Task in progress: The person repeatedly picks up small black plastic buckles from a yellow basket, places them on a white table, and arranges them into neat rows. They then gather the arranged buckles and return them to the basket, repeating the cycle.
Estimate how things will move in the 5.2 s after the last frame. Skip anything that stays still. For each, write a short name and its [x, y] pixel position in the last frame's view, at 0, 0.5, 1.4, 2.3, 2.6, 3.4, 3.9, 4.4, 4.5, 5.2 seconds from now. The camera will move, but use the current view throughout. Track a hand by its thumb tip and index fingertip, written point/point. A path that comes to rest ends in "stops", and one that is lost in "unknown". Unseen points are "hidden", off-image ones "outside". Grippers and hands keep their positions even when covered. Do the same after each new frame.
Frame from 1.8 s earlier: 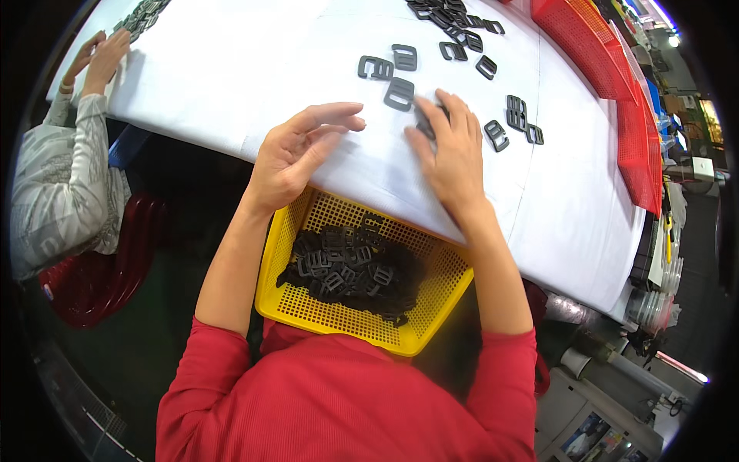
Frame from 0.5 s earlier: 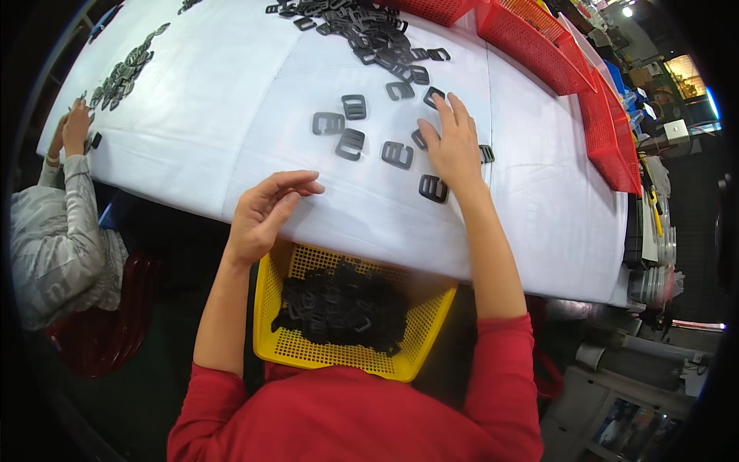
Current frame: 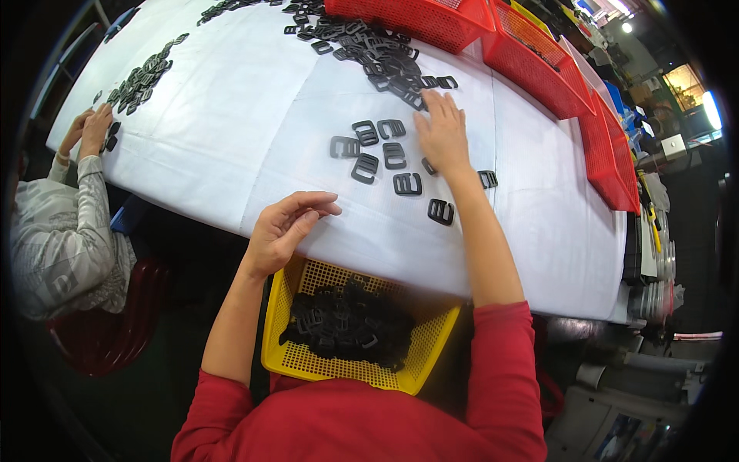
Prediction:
black plastic buckle: hidden hidden hidden hidden hidden [450, 179] [435, 239] stops
black plastic buckle: hidden hidden hidden hidden hidden [410, 183] [411, 192] [396, 218] stops
black plastic buckle: hidden hidden hidden hidden hidden [372, 168] [379, 200] [360, 212] stops
left hand: [313, 217]/[331, 199] [311, 216]/[332, 198] [325, 175]/[336, 150] [362, 232]/[376, 221] [364, 106]/[353, 73] [367, 181]/[381, 164] [374, 216]/[382, 195] [358, 181]/[357, 165] [362, 179]/[358, 165] [369, 138]/[379, 119]
right hand: [415, 111]/[422, 89] [455, 134]/[447, 114] [402, 131]/[416, 104] [414, 256]/[408, 231] [438, 87]/[451, 73] [445, 166]/[438, 152] [418, 208]/[424, 186] [402, 203]/[404, 195] [393, 185]/[399, 168] [470, 163]/[465, 153]

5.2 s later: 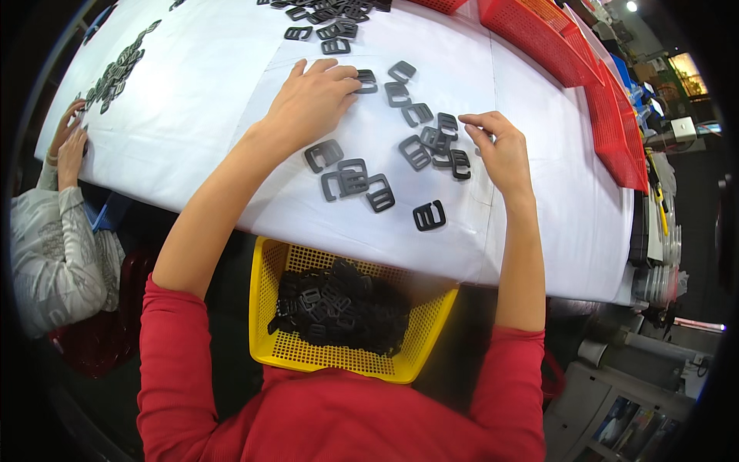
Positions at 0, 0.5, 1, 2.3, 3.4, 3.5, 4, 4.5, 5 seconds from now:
bunch of black buckles: hidden hidden hidden hidden [387, 118] [389, 128] [368, 240] hidden hidden
left hand: [352, 102]/[363, 81] [401, 139]/[406, 127] [349, 191]/[348, 166] [341, 173]/[354, 155] [376, 96]/[379, 72] [371, 111]/[375, 87] [355, 229]/[363, 198] [269, 25]/[266, 16] outside
right hand: [467, 128]/[461, 117] [435, 140]/[438, 128] [429, 164]/[434, 146] [459, 184]/[464, 168] [401, 85]/[390, 72] [412, 101]/[395, 94] [378, 227]/[372, 209] [392, 196]/[384, 189] [397, 204]/[389, 201]

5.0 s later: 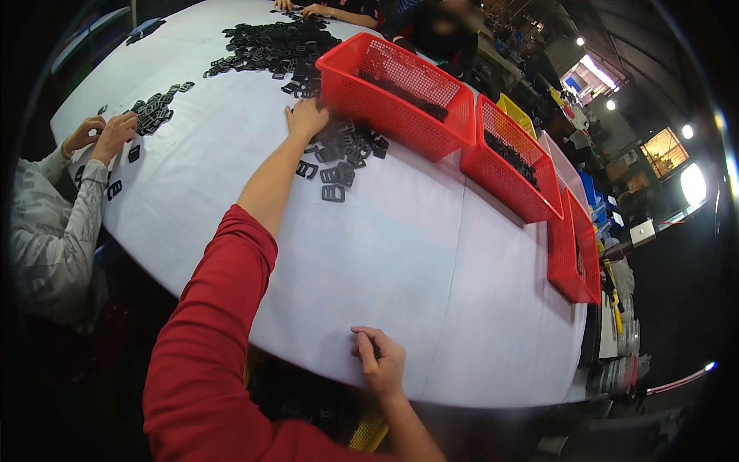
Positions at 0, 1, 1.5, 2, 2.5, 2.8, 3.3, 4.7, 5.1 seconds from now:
black plastic buckle: hidden [400, 310] [399, 311] [389, 336] stops
black plastic buckle: hidden [362, 297] [340, 314] stops
black plastic buckle: hidden [392, 298] [392, 298] [392, 298] [392, 298] [388, 292] [372, 314] stops
black plastic buckle: hidden hidden hidden [404, 267] [405, 271] [404, 276] [370, 270] [362, 273] [362, 273]
black plastic buckle: hidden hidden hidden hidden hidden hidden hidden [373, 234] [386, 250]
left hand: [327, 110]/[316, 104] [365, 277]/[381, 266] [368, 284]/[372, 276] [388, 257]/[412, 260] [383, 261]/[397, 256] [383, 240]/[391, 234] [350, 273]/[368, 261] [352, 216]/[358, 213] [355, 232]/[357, 229]
right hand: [362, 334]/[355, 330] [433, 314]/[430, 307] [393, 319]/[399, 308] [400, 293]/[412, 278] [393, 305]/[402, 290] [381, 299]/[387, 285] [407, 283]/[409, 274] [373, 238]/[379, 226] [391, 246]/[392, 235]

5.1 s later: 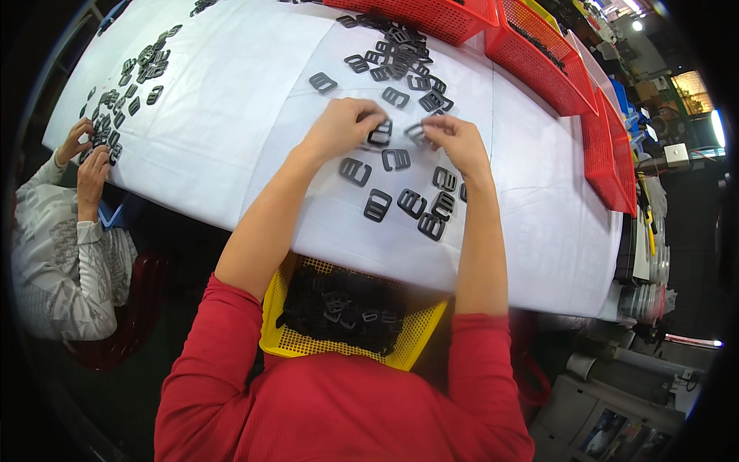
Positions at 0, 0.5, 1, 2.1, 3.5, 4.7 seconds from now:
black plastic buckle: [379, 133] [365, 152] stops
black plastic buckle: [322, 83] [326, 81] [341, 104] [342, 112] stops
left hand: [382, 119]/[383, 116] [331, 80]/[334, 64] [338, 90]/[338, 93] [417, 88]/[415, 77] [322, 170]/[334, 157] [321, 169]/[332, 160]
right hand: [422, 132]/[422, 122] [400, 94]/[398, 85] [440, 121]/[443, 115] [433, 114]/[439, 102] [463, 179]/[467, 159] [408, 120]/[407, 97]

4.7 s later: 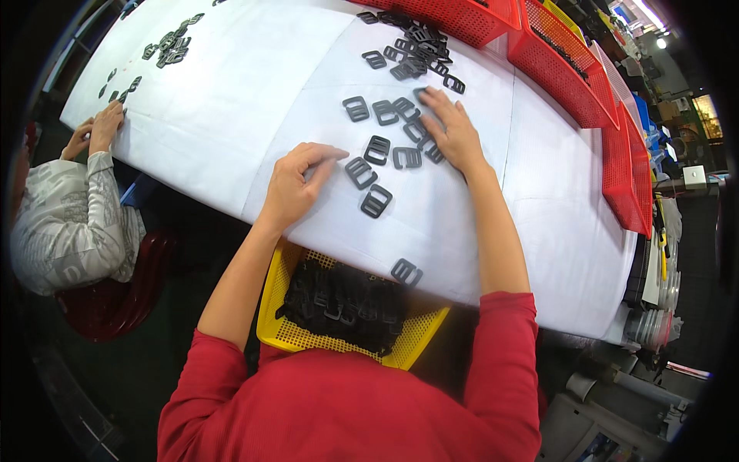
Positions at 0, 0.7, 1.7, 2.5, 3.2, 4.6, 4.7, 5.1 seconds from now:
bunch of black buckles: [420, 125] [381, 204] hidden hidden hidden hidden hidden hidden
bunch of black buckles: [418, 52] [418, 52] [417, 53] [429, 130] hidden hidden hidden hidden
black plastic buckle: hidden hidden hidden hidden [401, 194] [379, 233] stops
black plastic buckle: hidden hidden hidden hidden [426, 191] [435, 255] stops
black plastic buckle: hidden hidden hidden hidden hidden [431, 185] [431, 186] [427, 222]
left hand: [328, 164]/[341, 155] [368, 194]/[380, 166] [391, 16]/[379, 15] [399, 129]/[407, 125] [397, 199]/[402, 183] [417, 171]/[420, 160] [420, 170]/[425, 161] [386, 164]/[400, 153]
right hand: [422, 120]/[422, 96] [390, 207]/[388, 172] [440, 38]/[446, 36] [444, 137]/[441, 131] [431, 199]/[438, 179] [445, 189]/[445, 181] [445, 189]/[446, 180] [432, 209]/[435, 198]

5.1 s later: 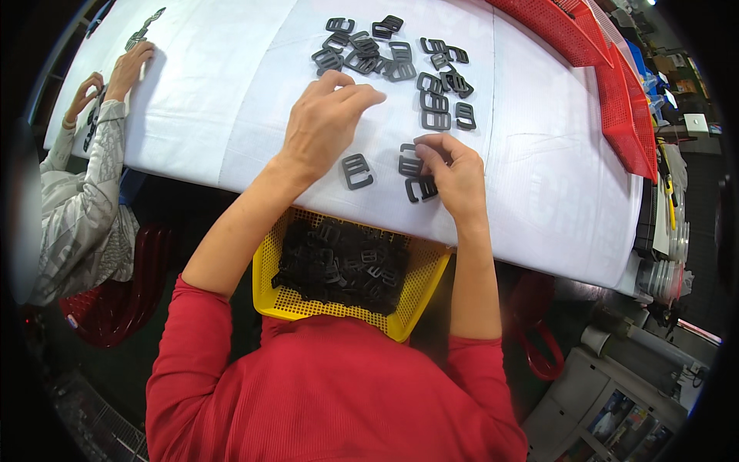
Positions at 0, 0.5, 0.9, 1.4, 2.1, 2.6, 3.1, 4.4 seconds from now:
black plastic buckle: [380, 129] [364, 132] [350, 135] stops
left hand: [362, 107]/[375, 93] [376, 123]/[386, 114] [352, 117]/[361, 106] [430, 139]/[440, 119] [395, 127]/[407, 112] [436, 79]/[440, 65] [392, 51]/[389, 48] [354, 30]/[353, 26]
right hand: [419, 150]/[420, 139] [416, 107]/[424, 107] [415, 102]/[425, 93] [463, 121]/[468, 108] [445, 143]/[443, 124] [459, 101]/[459, 98] [460, 65]/[459, 54] [384, 73]/[386, 56]

